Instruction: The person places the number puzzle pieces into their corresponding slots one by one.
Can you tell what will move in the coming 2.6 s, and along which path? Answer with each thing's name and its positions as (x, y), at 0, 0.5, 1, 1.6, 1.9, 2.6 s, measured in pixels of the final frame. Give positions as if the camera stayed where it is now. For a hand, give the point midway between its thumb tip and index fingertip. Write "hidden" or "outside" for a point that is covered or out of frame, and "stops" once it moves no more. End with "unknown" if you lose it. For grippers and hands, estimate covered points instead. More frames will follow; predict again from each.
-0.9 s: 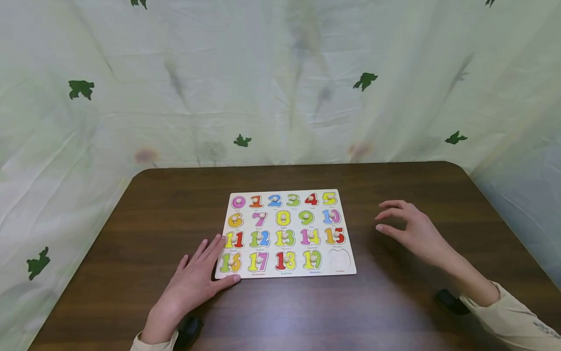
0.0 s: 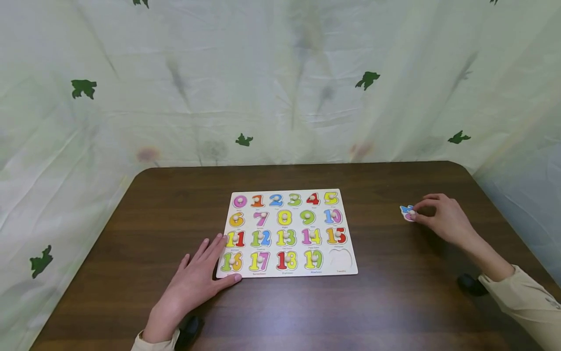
blue and pink number 20 puzzle piece: (409, 213) (396, 216) (364, 234) (340, 258) (340, 258) hidden
right hand: (403, 214) (392, 219) (360, 237) (335, 257) (334, 259) unknown

